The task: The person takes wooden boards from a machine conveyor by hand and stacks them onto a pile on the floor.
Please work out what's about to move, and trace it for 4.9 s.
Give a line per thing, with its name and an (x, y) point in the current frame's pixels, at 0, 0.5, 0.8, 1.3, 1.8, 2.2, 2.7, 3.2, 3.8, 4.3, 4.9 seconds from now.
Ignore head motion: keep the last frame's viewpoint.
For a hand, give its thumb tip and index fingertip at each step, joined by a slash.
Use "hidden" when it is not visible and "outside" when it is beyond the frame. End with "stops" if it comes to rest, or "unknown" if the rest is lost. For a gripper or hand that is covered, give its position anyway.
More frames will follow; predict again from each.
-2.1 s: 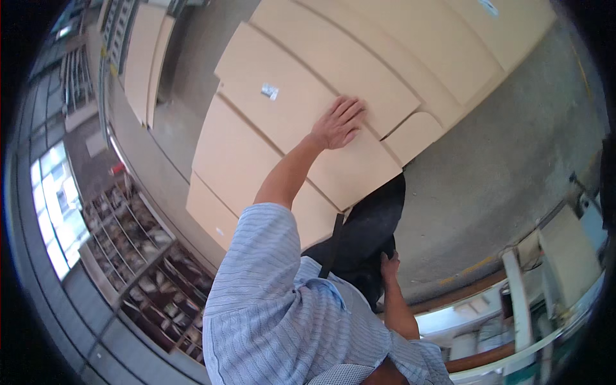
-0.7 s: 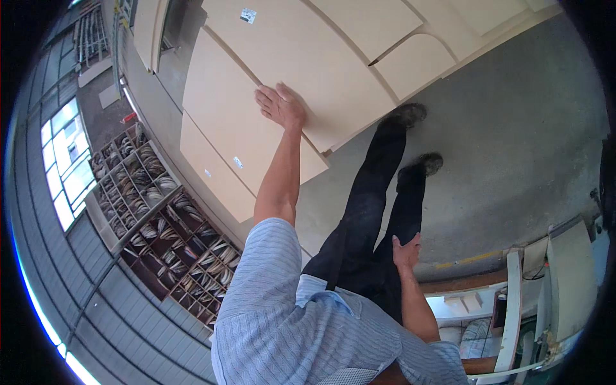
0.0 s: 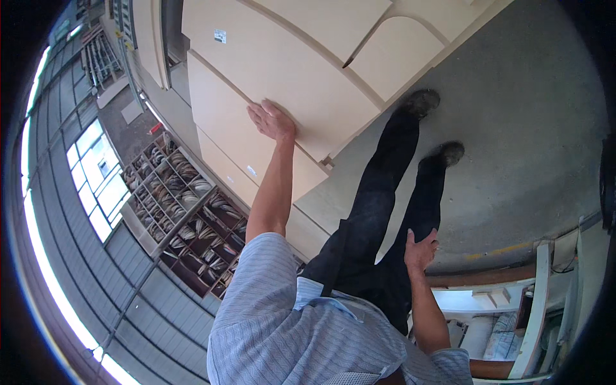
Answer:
left hand: (267, 102)/(252, 105) (260, 102)/(240, 100) (277, 63)/(256, 58) (286, 62)/(264, 57) (299, 53)/(275, 48) (389, 115)/(376, 96) (418, 88)/(411, 78) (460, 135)/(465, 127) (467, 81)/(463, 82) (589, 130)/(586, 135) (590, 134)/(586, 127)
right hand: (412, 233)/(438, 231) (407, 228)/(433, 225) (402, 225)/(428, 224) (398, 222)/(424, 223) (406, 227)/(421, 221) (415, 201)/(424, 190) (459, 231)/(474, 222) (466, 234)/(469, 234) (538, 243)/(537, 236) (501, 251)/(504, 250) unknown

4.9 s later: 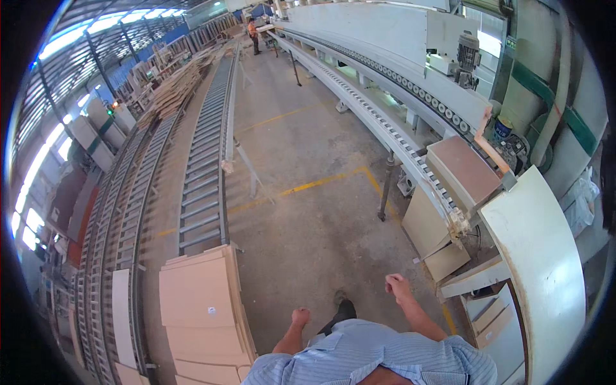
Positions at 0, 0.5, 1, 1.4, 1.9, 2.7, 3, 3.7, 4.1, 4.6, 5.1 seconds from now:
left hand: (306, 311)/(306, 312) (328, 270)/(327, 273) (336, 275)/(333, 276) (342, 280)/(340, 282) (336, 280)/(334, 279) (328, 283)/(327, 285) (326, 278)/(324, 280) (322, 276)/(323, 279) (331, 271)/(332, 272) (332, 269)/(333, 272) (328, 274)/(329, 277)
right hand: (389, 278)/(387, 280) (374, 231)/(366, 214) (481, 191)/(473, 186) (471, 170)/(467, 173) (430, 183)/(416, 189) (339, 157)/(338, 151) (328, 146)/(327, 145) (368, 137)/(371, 145) (377, 101)/(373, 115) (434, 143)/(428, 158) (421, 164)/(395, 163)

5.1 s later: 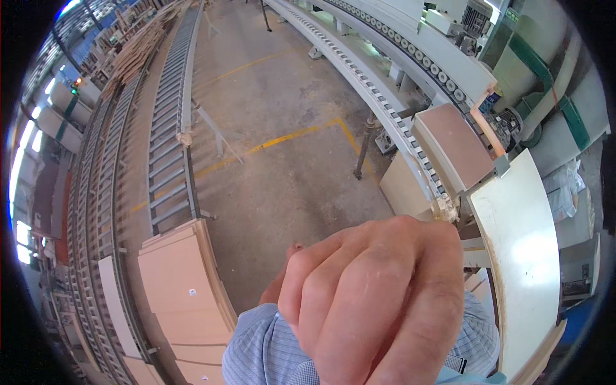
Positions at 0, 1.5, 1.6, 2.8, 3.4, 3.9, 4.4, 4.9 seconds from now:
right hand: outside outside (507, 384)/outside (327, 228)/(327, 217) (375, 255)/(374, 252) (376, 243)/(375, 244) stops

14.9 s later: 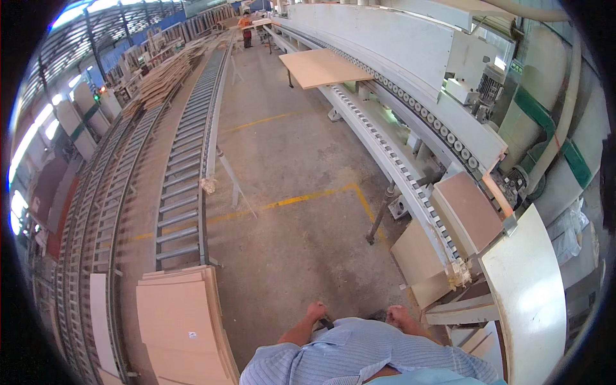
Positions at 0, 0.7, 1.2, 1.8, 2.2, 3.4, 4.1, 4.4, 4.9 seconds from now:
large tan wooden board: (323, 67) (323, 67) (323, 67) (323, 67) (323, 67) (323, 67) (323, 67) (323, 67) (459, 220)
left hand: (324, 309)/(323, 309) (322, 306)/(324, 308) (323, 312)/(322, 310) (326, 310)/(325, 310) (323, 310)/(323, 310) (325, 310)/(324, 310) (351, 301)/(350, 303) (361, 275)/(364, 281) (372, 282)/(377, 285)
right hand: (389, 311)/(387, 313) (386, 306)/(385, 308) (384, 301)/(382, 302) (385, 295)/(382, 298) (382, 285)/(378, 290) (527, 302)/(521, 273) (521, 233)/(507, 224) (441, 276)/(429, 279) (439, 277)/(432, 272)

